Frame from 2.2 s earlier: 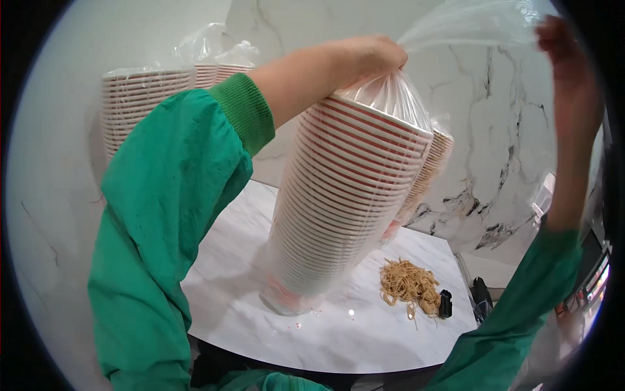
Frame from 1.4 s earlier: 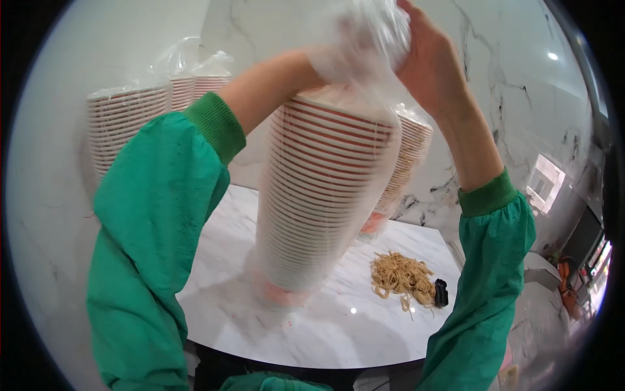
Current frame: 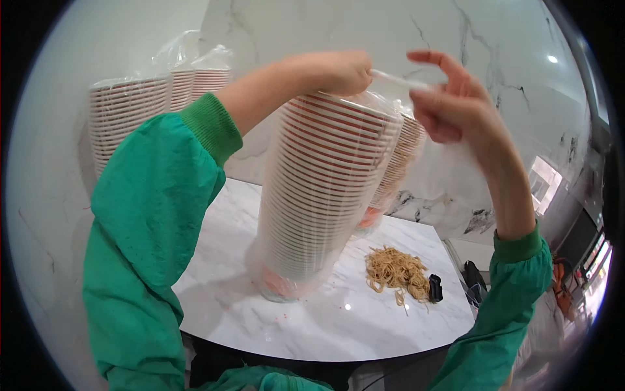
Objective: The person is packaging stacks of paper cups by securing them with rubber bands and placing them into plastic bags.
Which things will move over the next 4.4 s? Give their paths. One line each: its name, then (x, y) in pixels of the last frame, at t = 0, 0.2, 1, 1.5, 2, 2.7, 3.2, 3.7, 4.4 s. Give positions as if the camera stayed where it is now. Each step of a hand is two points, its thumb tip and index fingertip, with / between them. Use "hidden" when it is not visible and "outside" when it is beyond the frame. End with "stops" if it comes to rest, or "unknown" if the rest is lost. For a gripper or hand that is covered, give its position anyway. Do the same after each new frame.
left hand: (373, 80)/(354, 88) (387, 78)/(366, 81) (352, 46)/(375, 48) (332, 74)/(314, 70) (357, 61)/(351, 61) (357, 78)/(360, 76) (352, 77)/(355, 77) (343, 78)/(351, 72) (353, 78)/(354, 73)
right hand: (416, 90)/(416, 55) (416, 20)/(417, 18) (404, 0)/(403, 5) (336, 81)/(333, 84) (388, 93)/(391, 98) (371, 92)/(359, 84) (361, 77)/(361, 76) (356, 79)/(355, 82) (364, 80)/(360, 73)

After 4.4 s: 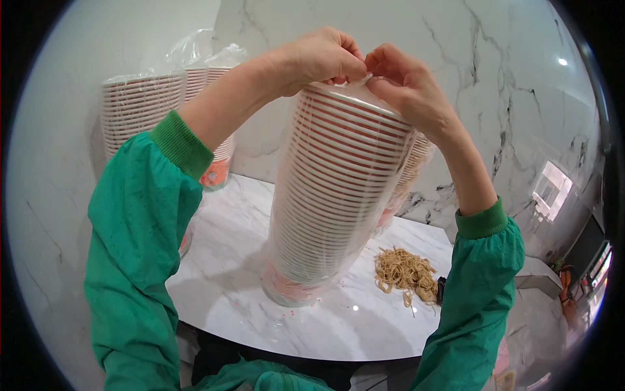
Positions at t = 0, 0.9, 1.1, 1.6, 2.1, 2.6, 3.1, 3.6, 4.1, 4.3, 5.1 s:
bagged stack of paper cups with rubber bands: (328, 194) (330, 195) (334, 197) (337, 196) (325, 198) (339, 210) (324, 195) (306, 181) (321, 185) (402, 174) (466, 194)
left hand: (360, 77)/(361, 72) (368, 39)/(366, 33) (386, 31)/(387, 28) (391, 45)/(377, 58) (376, 18)/(364, 36) (285, 197)/(268, 143) (289, 272)/(270, 236) (272, 260)/(251, 234) (321, 277)/(299, 232) (367, 271)/(364, 223) (425, 238)/(423, 201)
right hand: (371, 79)/(367, 72) (374, 75)/(368, 63) (360, 67)/(350, 60) (352, 65)/(341, 51) (347, 44)/(344, 62) (440, 168)/(417, 164) (345, 249)/(330, 245) (360, 232)/(346, 230) (363, 221)/(338, 215) (425, 222)/(405, 212) (451, 233)/(441, 225)

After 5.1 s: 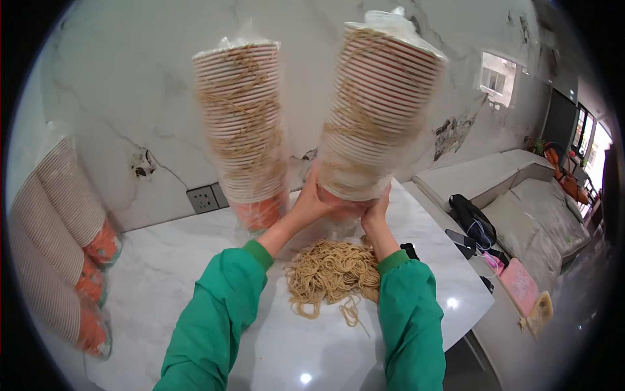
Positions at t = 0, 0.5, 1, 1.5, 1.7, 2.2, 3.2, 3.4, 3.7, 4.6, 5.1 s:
bagged stack of paper cups with rubber bands: (371, 122) (323, 126) (316, 125) (372, 116) (361, 120) (140, 221) stops
bagged stack of paper cups with rubber bands: (246, 137) (246, 137) (248, 135) (313, 120) (305, 124) (312, 120) hidden hidden hidden hidden hidden
stack of orange paper cups: (47, 288) (47, 288) (47, 288) (47, 288) (47, 288) (47, 288) (40, 290) (33, 285) (40, 275) hidden hidden
clear plastic bag: (45, 283) (45, 283) (45, 283) (45, 283) (45, 283) (45, 283) (43, 272) (39, 261) (53, 235) (75, 214) (77, 218)
left hand: (351, 207)/(328, 155) (320, 221)/(307, 197) (271, 207)/(233, 176) (324, 193)/(285, 160) (308, 215)/(276, 177) (127, 323)/(119, 300) (78, 325)/(44, 312) (92, 324)/(48, 303) (96, 305)/(56, 271) unknown
right hand: (393, 177)/(378, 170) (356, 178)/(351, 177) (366, 168)/(352, 170) (418, 166)/(407, 162) (400, 169)/(393, 176) (308, 191)/(317, 173) unknown

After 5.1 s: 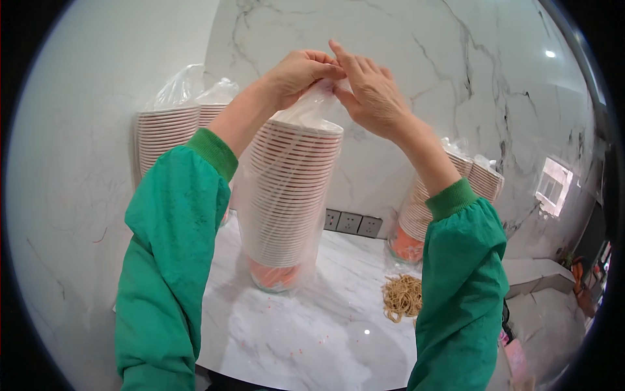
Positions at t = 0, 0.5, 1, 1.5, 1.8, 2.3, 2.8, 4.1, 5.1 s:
stack of orange paper cups: (288, 203) (288, 203) (288, 203) (288, 203) (288, 203) (309, 213) (321, 212) (316, 219) (316, 219)
clear plastic bag: (291, 186) (290, 191) (287, 184) (296, 176) (309, 177) (318, 202) (325, 202) (305, 251) (305, 251)
left hand: (346, 71)/(342, 71) (349, 104)/(342, 100) (326, 91)/(323, 94) (345, 40)/(346, 31) outside (296, 147)/(275, 120) (286, 310)/(279, 268) (261, 208)/(244, 178) (268, 282)/(257, 246)
right hand: (341, 89)/(337, 46) (378, 115)/(373, 113) (448, 66)/(443, 65) (303, 86)/(316, 95) (343, 74)/(341, 81) (462, 72)/(448, 66) (311, 300)/(324, 273) (378, 219)/(377, 209) (333, 285)/(340, 261)

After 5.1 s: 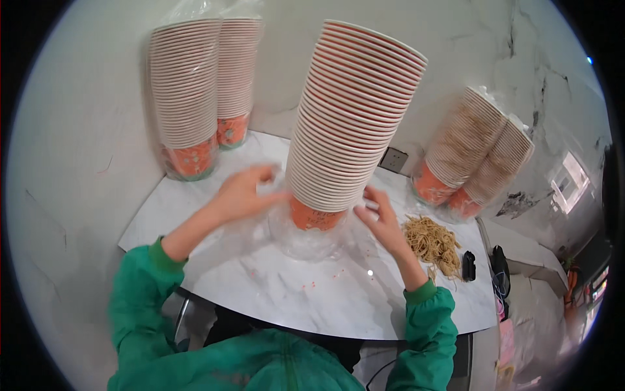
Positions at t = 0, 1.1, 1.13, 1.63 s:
stack of orange paper cups: (347, 132) (248, 131) (245, 137) (277, 182)
clear plastic bag: (311, 233) (304, 229) (308, 226) (386, 184)
left hand: (283, 205)/(272, 166) (187, 64)/(180, 80) (169, 85)/(163, 103) (177, 180)/(189, 184)
right hand: (351, 215)/(360, 189) (333, 205)/(333, 206) (335, 202)/(330, 205) (397, 143)/(396, 147)

